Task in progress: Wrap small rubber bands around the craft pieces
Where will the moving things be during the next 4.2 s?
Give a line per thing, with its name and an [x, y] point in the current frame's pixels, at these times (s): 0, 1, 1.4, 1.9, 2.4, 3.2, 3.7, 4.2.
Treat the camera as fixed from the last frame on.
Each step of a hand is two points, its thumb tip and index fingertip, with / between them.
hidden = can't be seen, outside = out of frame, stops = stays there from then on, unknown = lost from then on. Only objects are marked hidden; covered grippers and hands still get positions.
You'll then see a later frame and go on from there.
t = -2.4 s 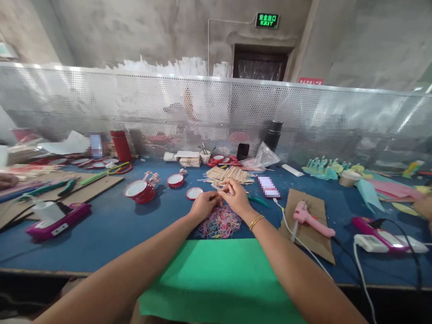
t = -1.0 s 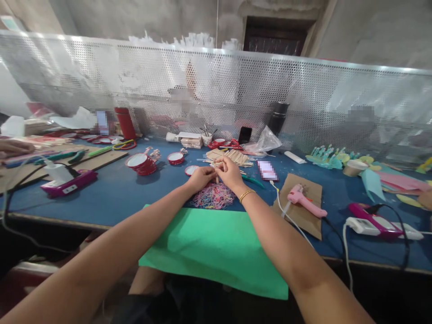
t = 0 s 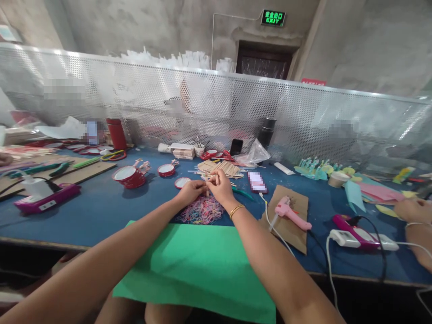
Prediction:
right hand: [207, 184]/[210, 177] [214, 178]/[217, 182] stops

